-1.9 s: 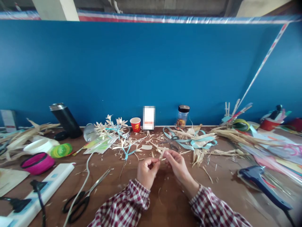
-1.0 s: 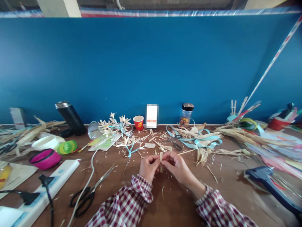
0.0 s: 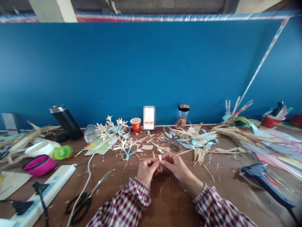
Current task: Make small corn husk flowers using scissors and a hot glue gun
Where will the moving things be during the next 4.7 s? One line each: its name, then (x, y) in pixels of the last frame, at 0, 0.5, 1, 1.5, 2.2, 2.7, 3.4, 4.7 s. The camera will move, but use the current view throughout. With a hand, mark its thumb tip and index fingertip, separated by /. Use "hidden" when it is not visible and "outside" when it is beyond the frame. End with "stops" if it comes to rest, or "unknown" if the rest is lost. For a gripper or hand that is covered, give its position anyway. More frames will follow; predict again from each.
corn husk strip with folded petals: (160, 160) (161, 160) (161, 160) (161, 160) (156, 160) (156, 160) (158, 158) (166, 161)
left hand: (160, 160)/(161, 160) (162, 160)/(162, 161) (162, 160)/(163, 162) (162, 159)/(162, 162) (156, 155)/(156, 156) (157, 155)/(157, 158) (162, 160)/(162, 162) (159, 163)/(163, 162)
right hand: (161, 161)/(162, 160) (161, 161)/(162, 160) (161, 160)/(163, 160) (161, 161)/(163, 159) (156, 166)/(158, 164) (156, 163)/(159, 169) (160, 159)/(159, 159) (179, 148)/(177, 153)

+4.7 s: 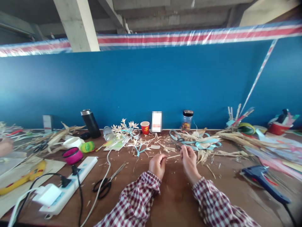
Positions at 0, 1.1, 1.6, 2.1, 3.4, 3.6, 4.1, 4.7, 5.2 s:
corn husk strip with folded petals: (172, 157) (167, 164) (168, 163) (166, 161) (163, 166) (161, 166) (169, 163) (167, 164) (170, 163)
left hand: (165, 158)/(169, 158) (159, 168)/(163, 167) (160, 166)/(163, 167) (154, 158)/(156, 157) (161, 170)/(161, 169) (163, 172)/(163, 172) (159, 166)/(159, 166) stops

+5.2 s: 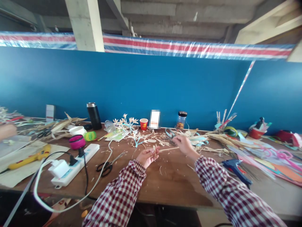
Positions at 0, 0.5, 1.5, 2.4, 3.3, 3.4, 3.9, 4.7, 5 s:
small dark-handled scissors: (172, 142) (172, 142) (172, 142) hidden (170, 146) (169, 147) (166, 151) (168, 150) (169, 150)
left hand: (155, 151)/(154, 152) (154, 148)/(154, 149) (155, 150)/(156, 151) (155, 149)/(154, 150) (160, 143)/(159, 146) (160, 145)/(160, 147) (162, 152)/(163, 152) stops
right hand: (174, 139)/(173, 142) (191, 136)/(189, 132) (173, 135)/(171, 133) unknown

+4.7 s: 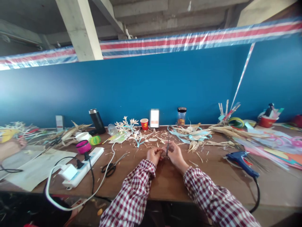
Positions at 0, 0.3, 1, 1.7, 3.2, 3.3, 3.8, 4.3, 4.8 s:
small dark-handled scissors: (168, 147) (168, 148) (168, 148) (168, 148) (161, 152) stops
left hand: (163, 150)/(164, 150) (164, 150)/(164, 151) (165, 150)/(165, 151) (165, 151)/(165, 152) (157, 146)/(157, 146) stops
right hand: (163, 148)/(165, 142) (164, 148)/(166, 142) (165, 148)/(167, 142) (165, 147)/(168, 142) (162, 157)/(159, 153) stops

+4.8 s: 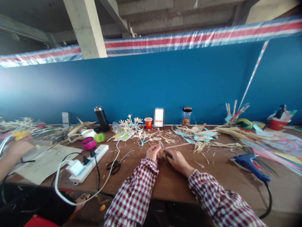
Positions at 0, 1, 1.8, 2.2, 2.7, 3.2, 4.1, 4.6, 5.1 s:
corn husk strip with folded petals: (165, 148) (165, 148) (166, 148) (169, 149) (169, 150) (167, 149) (171, 146) (166, 148) (164, 149)
small dark-handled scissors: (166, 152) (166, 152) (172, 149) (176, 150) (175, 152) (173, 153) (176, 146) (169, 153) (166, 155)
left hand: (162, 145)/(161, 146) (163, 145)/(161, 146) (164, 145)/(163, 147) (170, 154)/(170, 154) (171, 156)/(170, 157) (170, 158)/(169, 159) (170, 145)/(169, 145) (157, 141)/(157, 142) (158, 141)/(158, 143)
right hand: (167, 155)/(164, 155) (167, 154)/(164, 155) (169, 149)/(168, 144) (171, 152)/(170, 146) (171, 154)/(170, 148) (174, 156)/(168, 150) (171, 145)/(174, 141) (166, 152)/(164, 149) (163, 155)/(161, 156)

